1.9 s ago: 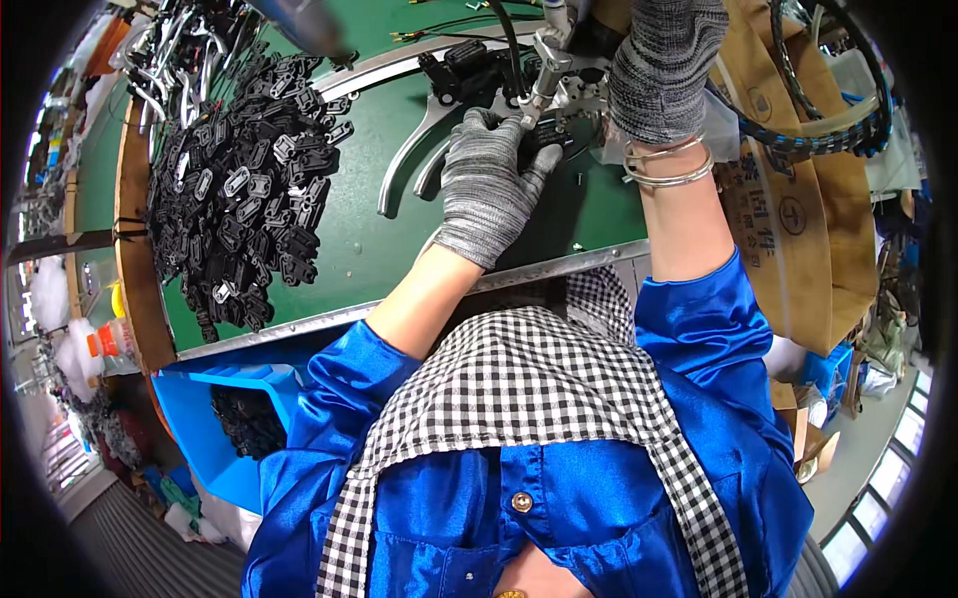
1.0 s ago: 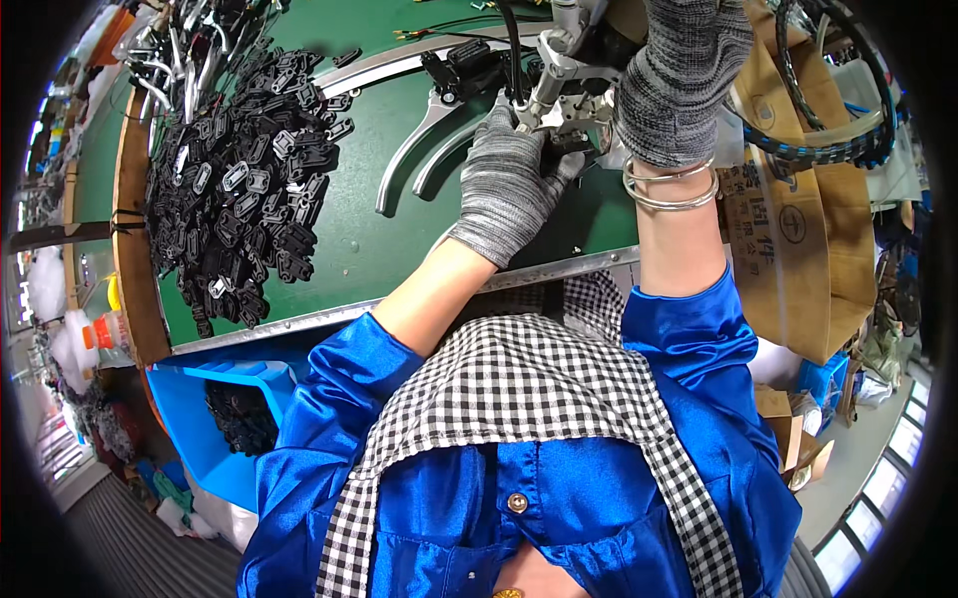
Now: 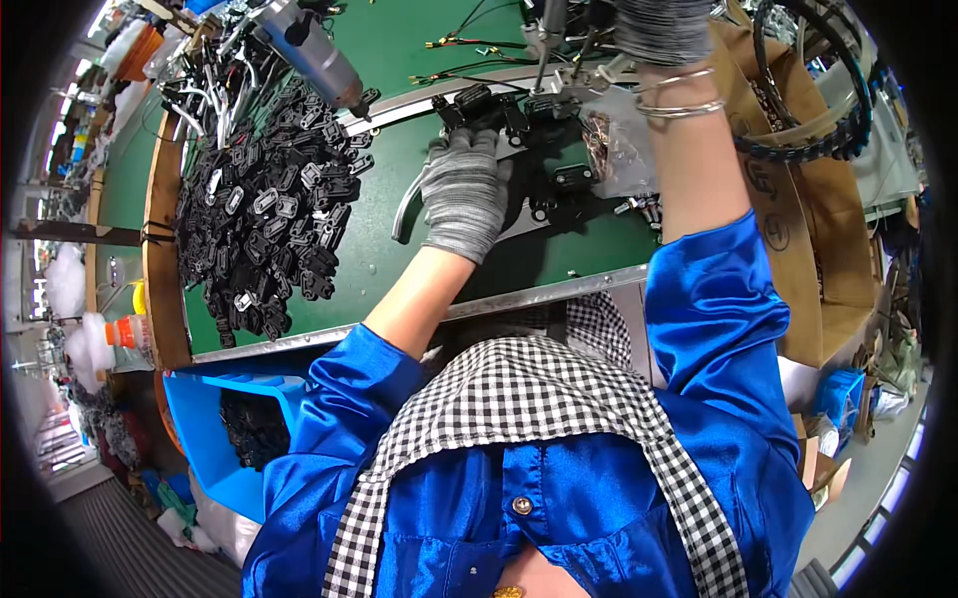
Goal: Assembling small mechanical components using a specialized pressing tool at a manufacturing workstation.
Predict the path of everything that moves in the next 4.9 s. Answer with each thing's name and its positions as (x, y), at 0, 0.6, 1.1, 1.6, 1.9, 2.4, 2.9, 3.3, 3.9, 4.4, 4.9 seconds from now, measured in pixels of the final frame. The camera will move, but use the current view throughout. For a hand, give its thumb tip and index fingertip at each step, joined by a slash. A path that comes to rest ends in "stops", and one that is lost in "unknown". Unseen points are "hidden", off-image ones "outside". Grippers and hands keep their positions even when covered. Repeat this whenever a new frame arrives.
yellow auto-feed screwdriver: (576, 21) (542, 24) (544, 37) (555, 22) (543, 17) (536, 32) (544, 23) outside (495, 12) (503, 13) outside
black brake lever assembly with silver handle: (524, 123) (524, 133) (527, 138) (527, 138) (525, 139) (528, 139) (530, 135) (534, 149) stops
black brake lever assembly with silver handle: (465, 111) (465, 111) (465, 111) (465, 111) (465, 111) (465, 111) (465, 111) (469, 104) (482, 107) (487, 108) (506, 112)
left hand: (510, 160)/(490, 133) (532, 145)/(511, 120) (531, 148)/(514, 127) (534, 150)/(514, 125) (532, 149)/(511, 128) (536, 148)/(516, 136) (537, 153)/(511, 115) (491, 113)/(468, 90) (494, 114)/(471, 100) (502, 120)/(482, 104) (515, 129)/(491, 104)
right hand: outside outside (568, 1)/outside outside outside (558, 16)/outside (569, 10)/outside outside outside outside outside

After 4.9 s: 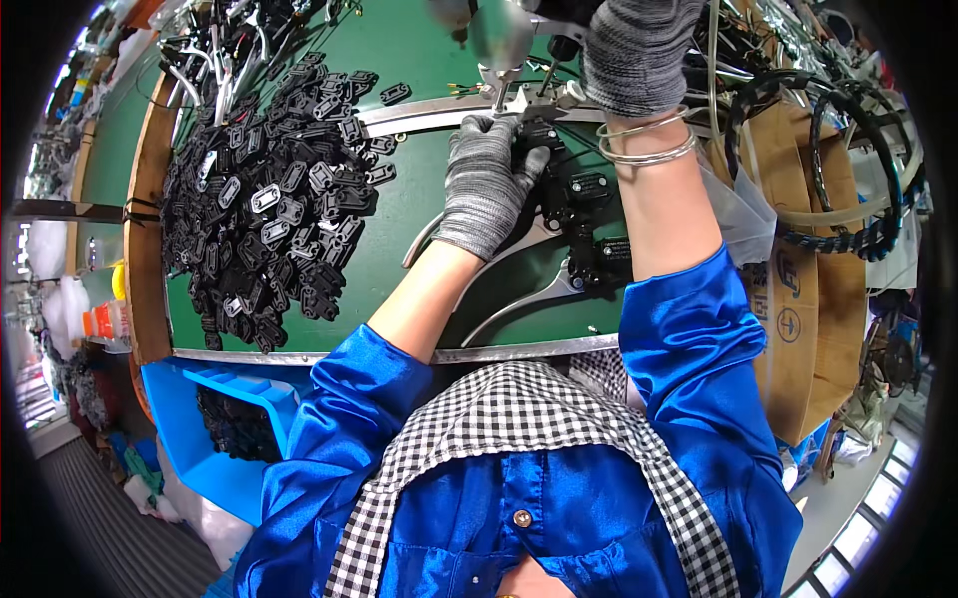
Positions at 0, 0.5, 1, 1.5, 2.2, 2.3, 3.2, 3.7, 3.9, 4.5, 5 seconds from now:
yellow auto-feed screwdriver: (551, 15) (541, 35) (531, 18) (670, 55) stops
black brake lever assembly with silver handle: (597, 262) (597, 262) (597, 262) (597, 262) (570, 212) (579, 210) (558, 208) (566, 211) (575, 217) (595, 216) (570, 219)
black brake lever assembly with silver handle: (572, 197) (572, 197) (572, 197) (572, 197) (529, 207) (533, 206) (481, 217) (493, 217) (504, 224) (520, 219) (499, 236)
black brake lever assembly with silver handle: (528, 136) (529, 139) (523, 139) (499, 144) (496, 162) (504, 153) (482, 141) (505, 139) (515, 145) (527, 139) (492, 150)
silver banjo bolt with copper washers: hidden hidden hidden hidden hidden hidden hidden hidden hidden (721, 281) (644, 241)
left hand: (536, 155)/(514, 125) (543, 154)/(514, 125) (536, 148)/(519, 117) (489, 244)/(456, 165) (478, 243)/(467, 209) (500, 235)/(483, 200) (519, 242)/(505, 214) (525, 249)/(520, 201) (533, 255)/(524, 203) (552, 261)/(541, 230) (500, 274)/(513, 232)
right hand: outside (565, 5)/outside outside (678, 181)/(685, 160) (569, 218)/(565, 191) (562, 216)/(561, 193) (790, 291)/(787, 282) (780, 295)/(774, 282) (779, 292)/(776, 267) (729, 301)/(722, 287) (663, 255)/(659, 224)

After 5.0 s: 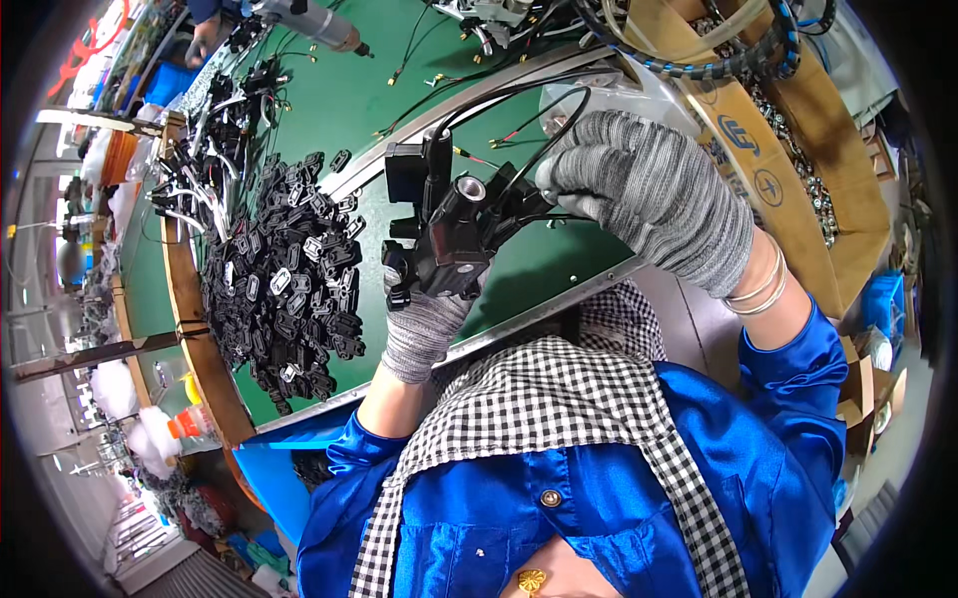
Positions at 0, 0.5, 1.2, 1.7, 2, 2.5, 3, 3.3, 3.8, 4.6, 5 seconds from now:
black brake lever assembly with silver handle: (510, 199) (518, 201) (528, 202) (533, 198) (538, 196) (535, 201) (567, 206) (574, 201) (577, 186) (579, 205) (583, 207)
black brake lever assembly with silver handle: (454, 242) (457, 236) (468, 235) (486, 236) (492, 235) (493, 229) (498, 236) (506, 227) (538, 217) (527, 238) (536, 239)
black brake lever assembly with silver handle: (416, 173) (422, 168) (430, 168) (435, 171) (435, 171) (441, 170) (453, 156) (461, 154) (503, 150) (492, 162) (499, 161)
silver banjo bolt with copper washers: (548, 191) (560, 187) (570, 189) (568, 191) (564, 187) (565, 186) (563, 196) (569, 193) (619, 184) hidden hidden
silver banjo bolt with copper washers: hidden hidden hidden hidden hidden hidden hidden hidden hidden (571, 174) (595, 174)
left hand: (480, 273)/(466, 233) (486, 260)/(470, 231) (494, 271)/(485, 239) (490, 270)/(475, 232) (486, 266)/(476, 238) (470, 273)/(462, 239) (513, 255)/(489, 216) (517, 252)/(484, 206) (516, 250)/(512, 222) (535, 266)/(517, 227) (528, 269)/(521, 244)
right hand: (578, 194)/(553, 167) (590, 196)/(568, 164) (586, 197)/(580, 164) (571, 183)/(587, 164) (581, 177)/(559, 146) (590, 187)/(588, 167) (812, 157)/(808, 150) (818, 189)/(810, 180) (858, 118)/(846, 108) (612, 180)/(583, 156) (627, 184)/(601, 149)

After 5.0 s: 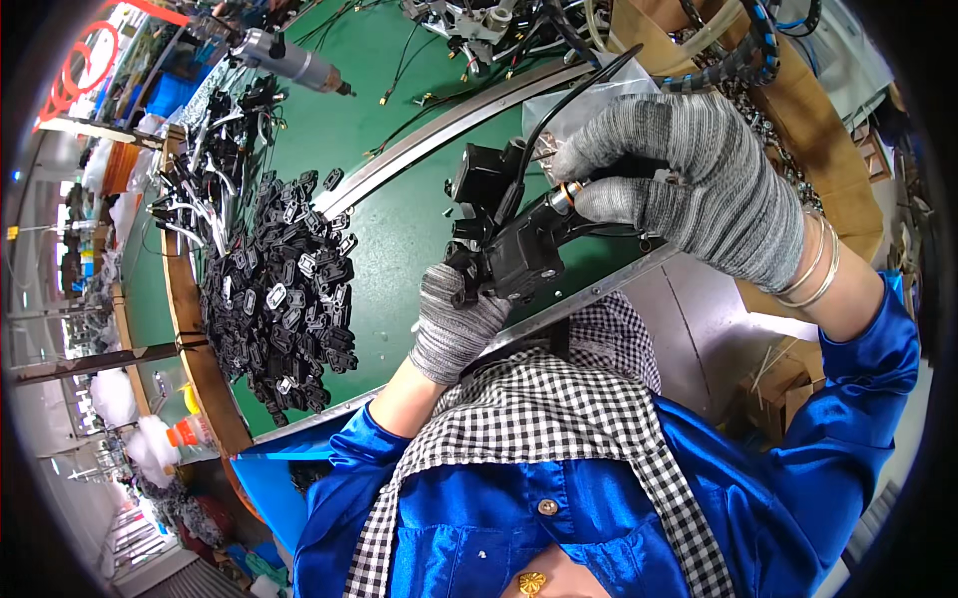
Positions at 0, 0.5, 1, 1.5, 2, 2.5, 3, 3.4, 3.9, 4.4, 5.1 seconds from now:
black brake lever assembly with silver handle: (566, 224) (539, 203) (525, 205) (527, 214) (535, 214) (518, 249) (517, 221) (518, 213) (516, 221) (536, 239) (510, 236)
black brake lever assembly with silver handle: (519, 256) (524, 260) (472, 274) (470, 272) (481, 274) (500, 283) (467, 277) (464, 266) (501, 276) (538, 292) (512, 295)
black brake lever assembly with silver handle: (486, 179) (483, 179) (449, 185) (445, 185) (458, 190) (467, 200) (443, 200) (440, 185) (466, 202) (494, 202) (459, 210)
silver banjo bolt with copper washers: hidden (598, 203) (583, 209) (570, 214) (578, 217) (582, 222) (557, 216) (557, 204) (576, 212) (597, 222) (571, 218)
silver banjo bolt with copper washers: (566, 194) (573, 202) (613, 216) (497, 227) (513, 229) (542, 232) (498, 225) (488, 214) (541, 231) (601, 239) (569, 240)
left hand: (516, 285)/(509, 261) (497, 277)/(485, 257) (491, 274)/(467, 231) (493, 271)/(471, 222) (502, 273)/(476, 225) (494, 292)/(471, 256) (493, 282)/(473, 241) (488, 265)/(474, 229) (489, 294)/(465, 257) (489, 295)/(467, 247) (469, 299)/(454, 252)
right hand: (597, 203)/(571, 169) (602, 188)/(584, 161) (642, 247)/(660, 262) (785, 190)/(781, 176) (769, 192)/(771, 179) (787, 193)/(780, 176) (789, 177)/(782, 170) (769, 198)/(773, 178) (791, 173)/(800, 169) (661, 159)/(673, 147) (495, 173)/(486, 151)

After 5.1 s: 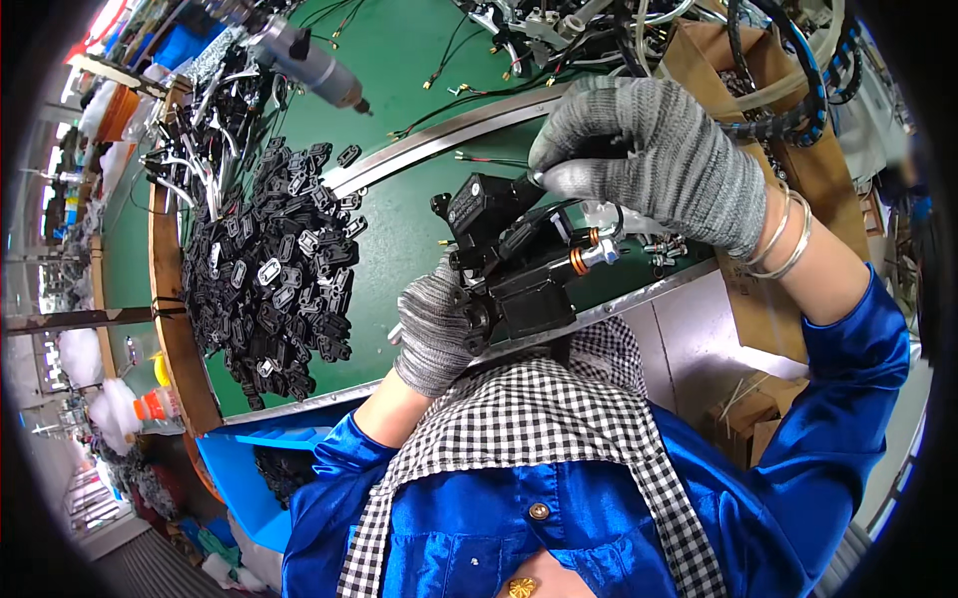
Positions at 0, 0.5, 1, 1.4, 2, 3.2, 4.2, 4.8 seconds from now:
black brake lever assembly with silver handle: (528, 302) (533, 306) (535, 301) (532, 301) (543, 304) (539, 297) (547, 293) (548, 289)
silver banjo bolt with copper washers: (593, 256) (598, 259) (599, 255) (597, 258) (612, 264) (605, 254) (614, 253) (614, 249)
silver banjo bolt with copper washers: (539, 176) (553, 177) (553, 172) (559, 169) (567, 184) (575, 172) stops
left hand: (483, 301)/(476, 251) (498, 298)/(500, 254) (488, 301)/(479, 252) (490, 299)/(482, 250) (474, 293)/(464, 242) (484, 288)/(469, 241) (486, 275)/(460, 237) (485, 269)/(457, 231)
right hand: (563, 182)/(552, 158) (578, 186)/(563, 149) (544, 174)/(584, 153) (580, 179)/(571, 143) (587, 176)/(585, 149) (600, 177)/(585, 141) (584, 167)/(577, 149) (583, 168)/(594, 167)

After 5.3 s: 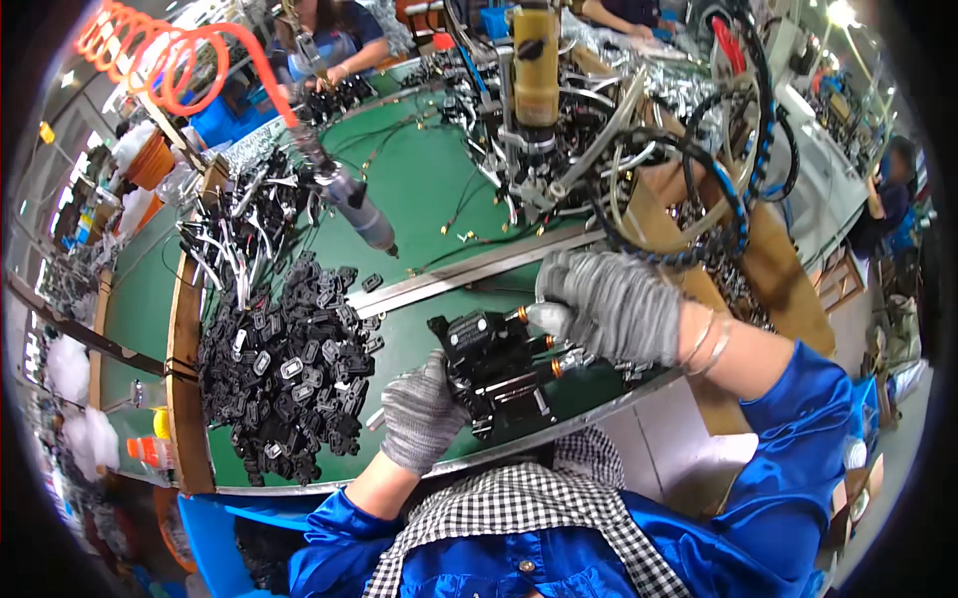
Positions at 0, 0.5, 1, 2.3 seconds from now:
black brake lever assembly with silver handle: (512, 363) (272, 226) hidden hidden
black brake lever assembly with silver handle: (512, 402) (239, 245) (213, 182) hidden
black brake lever assembly with silver handle: (477, 338) (223, 240) hidden hidden
silver banjo bolt with copper washers: (555, 341) (287, 184) hidden hidden
silver banjo bolt with copper washers: (567, 363) (223, 194) hidden hidden
left hand: (471, 383)/(444, 355) (285, 285)/(278, 275) (230, 203)/(218, 199) (553, 124)/(528, 108)
right hand: (532, 305)/(556, 305) (635, 220)/(628, 239) (605, 359)/(613, 350) (541, 406)/(542, 405)

